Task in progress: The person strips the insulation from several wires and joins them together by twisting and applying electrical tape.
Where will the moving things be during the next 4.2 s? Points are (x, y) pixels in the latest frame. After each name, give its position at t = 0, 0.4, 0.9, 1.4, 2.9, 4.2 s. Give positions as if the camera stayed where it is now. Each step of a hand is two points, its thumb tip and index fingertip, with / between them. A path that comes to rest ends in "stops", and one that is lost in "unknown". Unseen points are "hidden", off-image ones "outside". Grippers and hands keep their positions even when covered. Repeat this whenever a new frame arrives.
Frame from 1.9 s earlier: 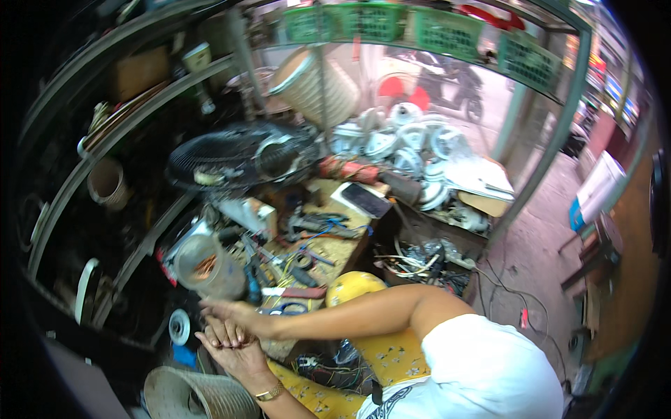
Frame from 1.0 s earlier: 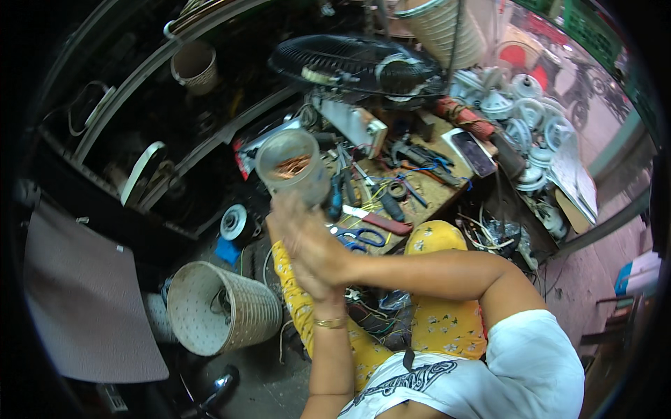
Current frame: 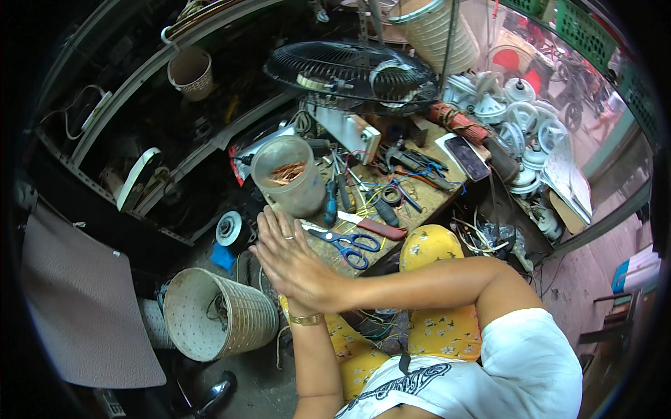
left hand: (270, 242)/(282, 209) (278, 236)/(287, 206) (263, 163)/(257, 150) (381, 194)/(377, 188) (407, 268)/(361, 234) (206, 306)/(219, 296)
right hand: (275, 278)/(259, 237) (265, 245)/(258, 199) (459, 142)/(474, 126) (456, 163)/(474, 140) (411, 252)/(409, 242) (358, 342)/(350, 344)

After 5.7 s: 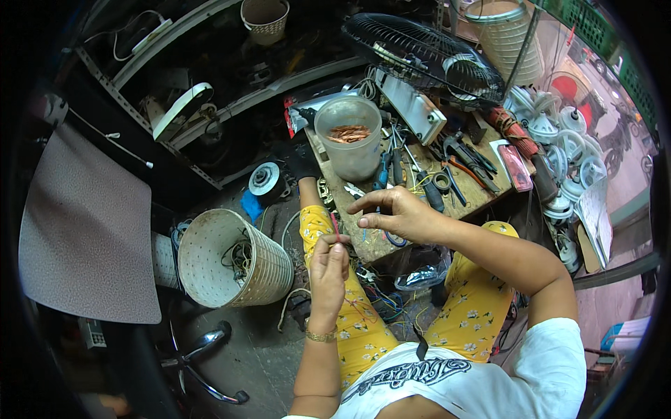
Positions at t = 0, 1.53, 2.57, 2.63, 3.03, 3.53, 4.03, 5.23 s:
thin red wire: (338, 235) (340, 228) (350, 224) (350, 224) (349, 232) (356, 238) (348, 248) (350, 251)
red utility knife: hidden (379, 246) (360, 230) (359, 231) (360, 227) (383, 178) (361, 227) (363, 224)
left hand: (338, 243)/(347, 240) (338, 250)/(340, 247) (345, 247)/(345, 249) (345, 248)/(344, 251) (348, 256)/(344, 257) (345, 270)/(342, 270) (342, 267)/(341, 267) (345, 277)/(340, 281)
right hand: (359, 223)/(351, 211) (361, 232)/(352, 233) (354, 239)/(348, 232) (354, 239)/(348, 232) (355, 235)/(349, 230) (375, 181)/(369, 180) (355, 234)/(350, 226) (359, 231)/(355, 224)

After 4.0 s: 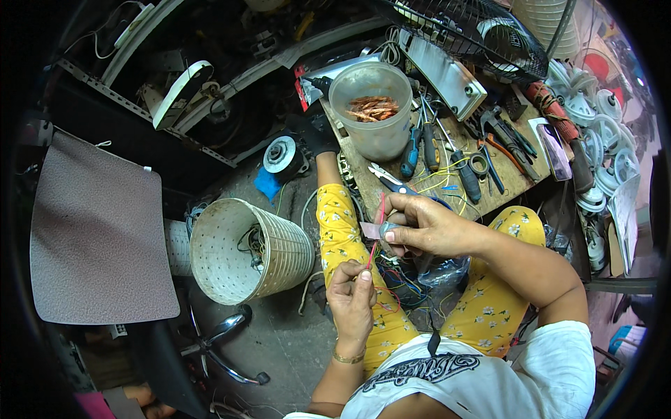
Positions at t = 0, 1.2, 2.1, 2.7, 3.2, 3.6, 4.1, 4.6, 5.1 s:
thin red wire: (373, 251) (376, 255) (366, 250) (374, 255) (365, 257) (368, 259) (348, 266) (375, 250) (378, 238)
red utility knife: (390, 234) (393, 230) (393, 228) (386, 244) (410, 180) (423, 187) (412, 192) (420, 195) (432, 198)
left hand: (366, 271)/(365, 270) (369, 283)/(364, 286) (365, 257)/(379, 265) (371, 263)/(383, 272) (364, 271)/(377, 277) (363, 271)/(376, 276) (350, 276)/(364, 281) (371, 261)/(385, 267) (377, 245)/(376, 241)
right hand: (383, 237)/(376, 225) (388, 234)/(382, 224) (389, 233)/(380, 216) (381, 249)/(377, 237) (398, 179)/(395, 167) (412, 175)/(413, 171) (410, 174)/(406, 165) (378, 218)/(377, 223) (380, 224)/(382, 232)

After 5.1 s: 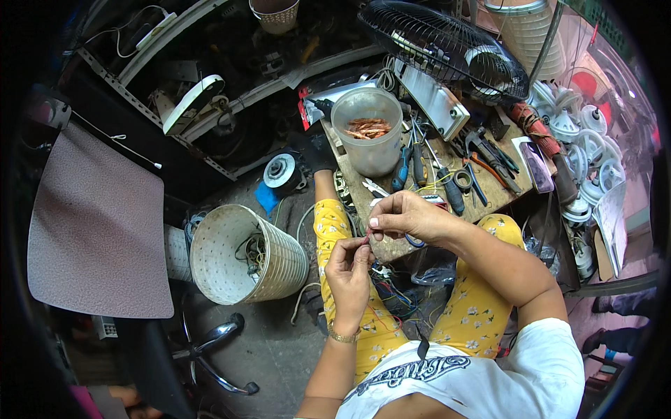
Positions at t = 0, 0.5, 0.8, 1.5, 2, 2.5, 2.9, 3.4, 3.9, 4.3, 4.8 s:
thin red wire: (369, 239) (364, 238) (345, 250) hidden hidden hidden hidden hidden (335, 281) (339, 254) (367, 238)
left hand: (368, 246)/(368, 243) (362, 240)/(358, 241) (348, 252)/(343, 253) (354, 274)/(350, 271) (352, 271)/(348, 268) (349, 270)/(346, 267) (346, 270)/(342, 267) (337, 271)/(332, 272) (336, 277)/(329, 278) (342, 253)/(335, 251) (362, 242)/(360, 241)
right hand: (371, 225)/(373, 233) (365, 222)/(364, 231) (497, 187)/(524, 122) unknown

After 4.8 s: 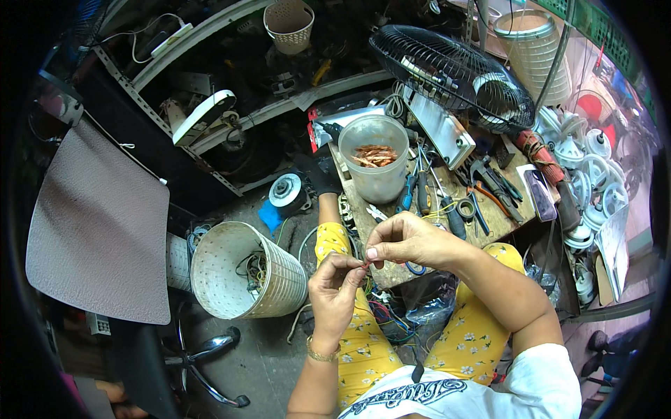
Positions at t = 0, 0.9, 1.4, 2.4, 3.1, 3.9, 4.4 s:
thin red wire: (368, 265) (371, 262) (370, 248) (360, 261) (369, 240) (372, 239) (367, 247)
left hand: (364, 268)/(361, 267) (371, 256)/(370, 249) (366, 245)/(365, 242) (350, 241)/(352, 240) (366, 242)/(358, 234) (373, 243)/(367, 238) (360, 238)/(357, 240)
right hand: (369, 256)/(369, 262) (373, 247)/(373, 242) (377, 242)/(382, 235) (372, 235)/(373, 233) (373, 233)/(373, 234) (372, 233)/(372, 238) (368, 239)/(367, 234)

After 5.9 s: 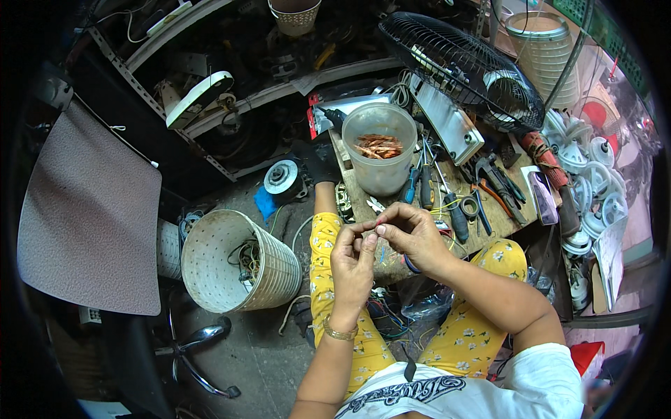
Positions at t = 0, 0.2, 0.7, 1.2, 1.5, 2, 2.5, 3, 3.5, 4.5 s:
thin red wire: (375, 228) (374, 231) (378, 243) (378, 242) (374, 239) (376, 240) (370, 244) (371, 240) (376, 234) (373, 268)
left hand: (372, 235)/(371, 229) (374, 238)/(374, 237) (371, 243)/(370, 241) (373, 244)/(371, 241) (369, 242)/(368, 242) (371, 239)/(370, 239) (361, 241)/(361, 244) (336, 240)/(345, 241) (320, 233)/(324, 231) (322, 295)/(325, 293)
right hand: (377, 231)/(376, 228) (381, 226)/(380, 224) (381, 236)/(381, 241) (384, 231)/(380, 241) (381, 236)/(375, 232) (381, 236)/(380, 234) (383, 243)/(383, 236) (383, 233)/(382, 232) (407, 197)/(402, 206) (415, 255)/(412, 252)

